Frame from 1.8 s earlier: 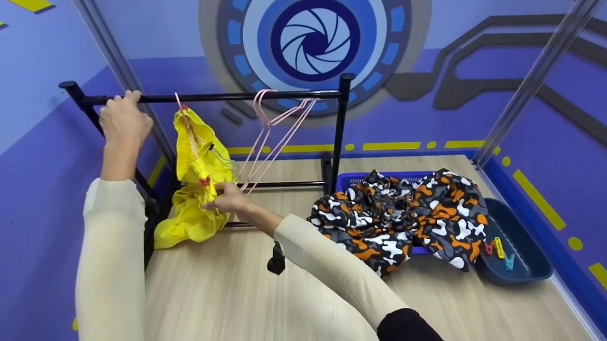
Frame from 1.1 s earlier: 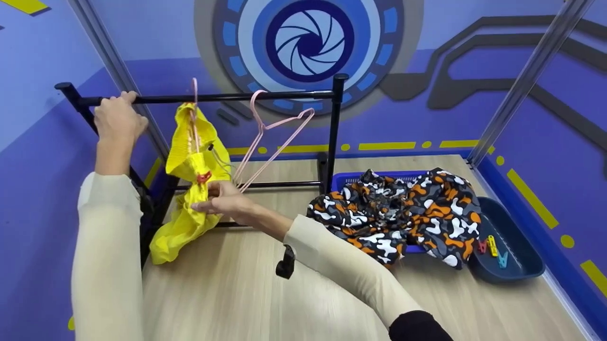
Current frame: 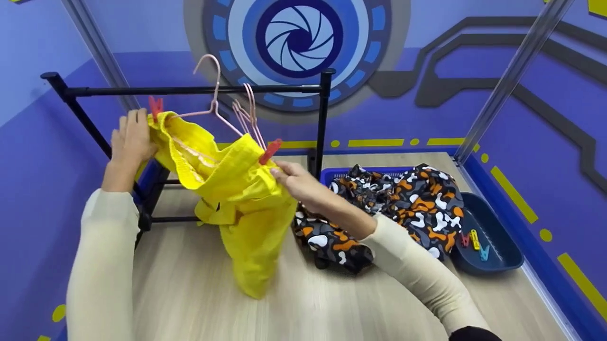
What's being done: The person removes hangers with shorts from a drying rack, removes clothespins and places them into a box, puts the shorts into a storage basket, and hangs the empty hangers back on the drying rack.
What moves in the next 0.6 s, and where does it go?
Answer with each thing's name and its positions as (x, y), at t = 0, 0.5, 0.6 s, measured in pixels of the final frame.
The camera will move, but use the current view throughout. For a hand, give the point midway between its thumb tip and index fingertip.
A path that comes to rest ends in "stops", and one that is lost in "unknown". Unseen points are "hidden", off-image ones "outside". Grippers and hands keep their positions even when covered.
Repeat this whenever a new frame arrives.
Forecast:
yellow shorts: (237, 194) (289, 186) hidden
pink wire hanger: (211, 116) (254, 103) hidden
red clothespin: (270, 152) (328, 116) hidden
red clothespin: (156, 107) (180, 111) hidden
left hand: (154, 127) (184, 136) unknown
right hand: (270, 172) (332, 140) unknown

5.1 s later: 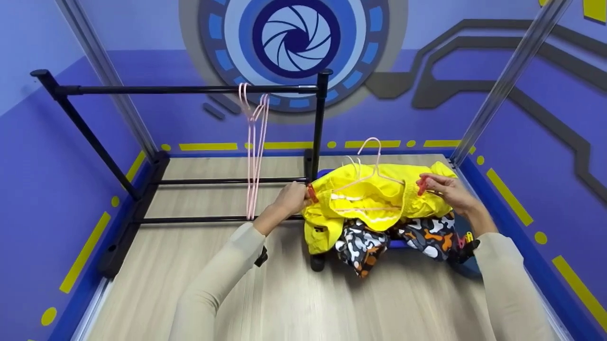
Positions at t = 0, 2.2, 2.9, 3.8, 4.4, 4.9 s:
red clothespin: (422, 185) (481, 245) stops
red clothespin: (312, 194) (312, 194) (312, 194) (312, 199) (314, 198) (344, 190)
right hand: (423, 183) (479, 221) (335, 203) (312, 204) (317, 200) (350, 187)

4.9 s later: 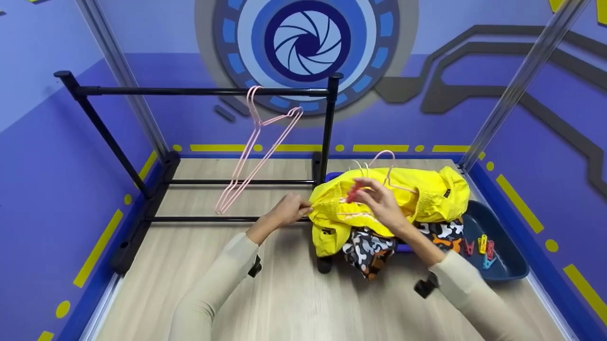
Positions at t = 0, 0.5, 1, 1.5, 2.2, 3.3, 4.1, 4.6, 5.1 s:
red clothespin: (353, 192) (475, 180) (475, 223) (475, 251) stops
left hand: (317, 212) (316, 213) (314, 215) (316, 214) (353, 203) (358, 207) (358, 197) (354, 196) (359, 192)
right hand: (358, 189) (472, 179) (477, 225) (478, 246) (413, 200) (457, 192) (453, 191) unknown

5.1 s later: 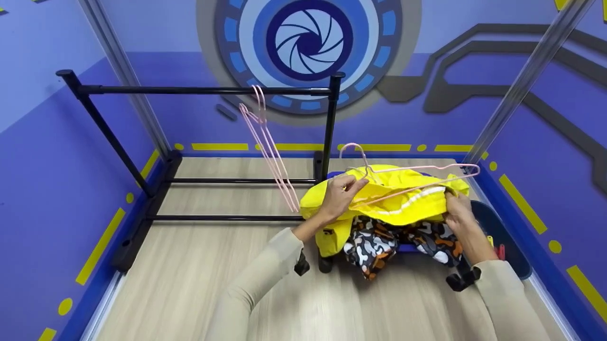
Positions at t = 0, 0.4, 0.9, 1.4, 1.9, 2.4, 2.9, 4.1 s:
pink wire hanger: (394, 182) (400, 173) (417, 169) (410, 136) (408, 151) (378, 168) (368, 176) (346, 148)
left hand: (360, 191) (378, 182) (390, 170) (381, 147) (380, 146) (371, 165) (366, 168) (175, 101)
right hand: (441, 189) (434, 184) (413, 206) (412, 211) (424, 201) (491, 164) (434, 186) (398, 172)

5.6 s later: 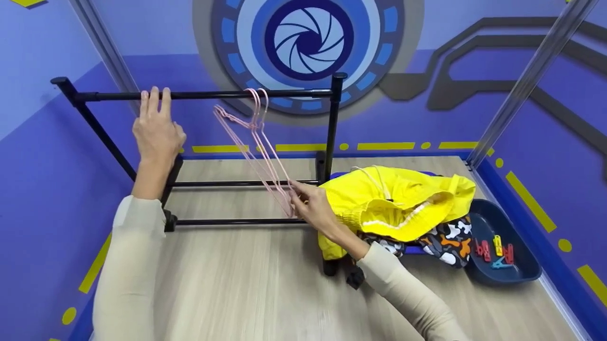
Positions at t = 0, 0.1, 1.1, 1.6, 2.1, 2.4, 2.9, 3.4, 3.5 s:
yellow shorts: (394, 204) (394, 204) (394, 204) (394, 204) (390, 205) (389, 206) (387, 204) (398, 169) hidden
pink wire hanger: (264, 152) (261, 152) (243, 153) stops
pink wire hanger: (253, 152) (253, 152) (235, 153) (230, 156) stops
pink wire hanger: (258, 152) (258, 152) (239, 153) stops
left hand: (173, 108) (173, 109) (168, 109) (190, 106) (327, 204) (349, 223) (332, 209) (346, 147) unknown
right hand: (291, 190) (285, 191) (262, 198) (340, 202) (425, 213) (431, 209) (436, 197) unknown

